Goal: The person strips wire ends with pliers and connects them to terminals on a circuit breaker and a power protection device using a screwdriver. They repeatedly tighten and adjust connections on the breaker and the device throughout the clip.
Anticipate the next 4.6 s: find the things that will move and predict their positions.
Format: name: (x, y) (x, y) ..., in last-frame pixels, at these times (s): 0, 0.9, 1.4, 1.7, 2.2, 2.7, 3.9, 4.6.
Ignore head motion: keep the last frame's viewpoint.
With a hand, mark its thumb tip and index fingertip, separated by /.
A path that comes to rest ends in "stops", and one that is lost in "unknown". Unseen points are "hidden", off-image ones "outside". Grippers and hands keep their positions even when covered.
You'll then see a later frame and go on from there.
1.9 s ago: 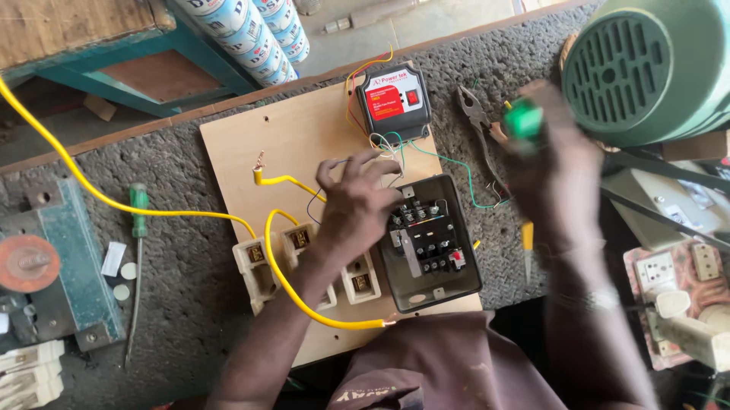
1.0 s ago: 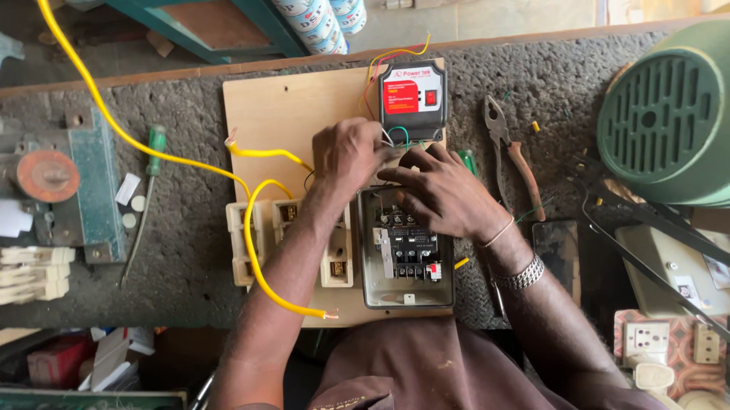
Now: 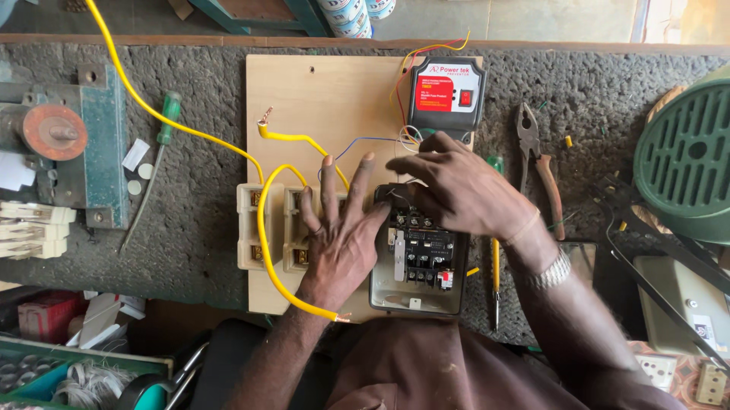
thin green wire: (446, 146) (443, 140) (485, 216) (472, 173) (469, 168) hidden (444, 137) (441, 142)
left hand: (370, 223)/(384, 210) (371, 225)/(372, 223) (372, 226)/(381, 216) (375, 225)/(381, 216) (377, 222)/(375, 216) (374, 222)/(371, 220) (390, 181)/(376, 170) (387, 184)/(379, 173)
right hand: (407, 195)/(392, 179) (434, 187)/(425, 172) (407, 151)/(397, 157) (457, 150)/(457, 152) (471, 151)/(472, 148) (434, 192)/(423, 177) (425, 165)/(405, 151) (439, 167)/(424, 162)

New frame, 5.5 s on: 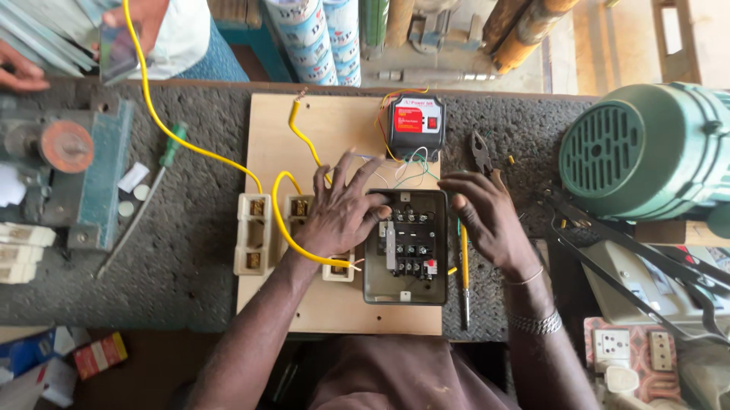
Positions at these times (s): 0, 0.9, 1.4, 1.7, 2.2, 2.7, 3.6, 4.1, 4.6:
thin green wire: (431, 174) (431, 174) (431, 174) (431, 174) (431, 174) (431, 174) (435, 189) (441, 191) (437, 196)
left hand: (386, 215)/(379, 206) (356, 197)/(366, 169) (352, 221)/(352, 220) (355, 224)/(363, 219) (364, 223)/(374, 216) (364, 215)/(370, 209) (348, 192)/(353, 187) stops
right hand: (455, 197)/(443, 182) (445, 253)/(440, 252) (449, 249)/(445, 248) (448, 254)/(442, 252) (501, 290)/(534, 277) (491, 299)/(544, 283) (448, 221)/(459, 196) (466, 201)/(470, 197) (443, 221)/(441, 216)

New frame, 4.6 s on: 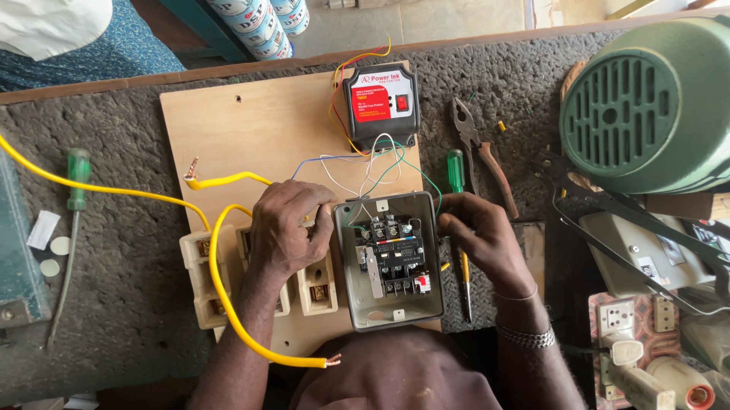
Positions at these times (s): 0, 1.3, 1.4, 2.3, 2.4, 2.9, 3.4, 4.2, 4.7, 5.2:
thin green wire: (427, 179) (492, 192) (498, 191) (449, 209) (441, 205) (422, 197) stops
right hand: (439, 218)/(435, 208) (613, 257)/(614, 257) (630, 254)/(628, 257) (524, 262)/(522, 248) (502, 263)/(500, 252) (448, 271)/(452, 264) (445, 271)/(450, 265) stops

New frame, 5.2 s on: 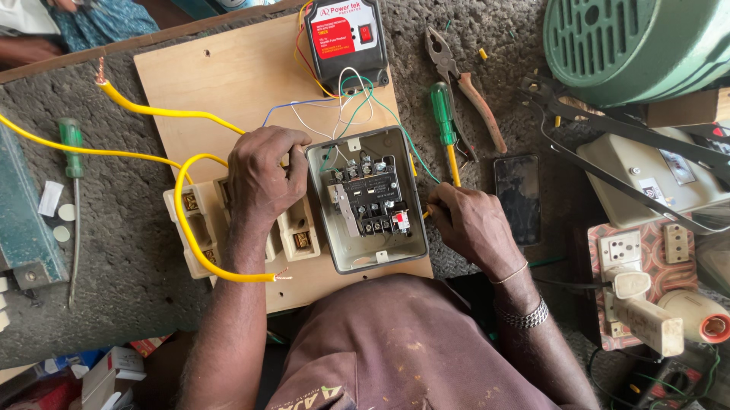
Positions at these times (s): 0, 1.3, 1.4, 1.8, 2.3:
thin green wire: (406, 137) (406, 135) (406, 135) (407, 135) (435, 133)
right hand: (433, 207)/(438, 203) (432, 206)/(438, 202) (432, 206)/(438, 202) (431, 205)/(435, 199) (486, 206)/(526, 172)

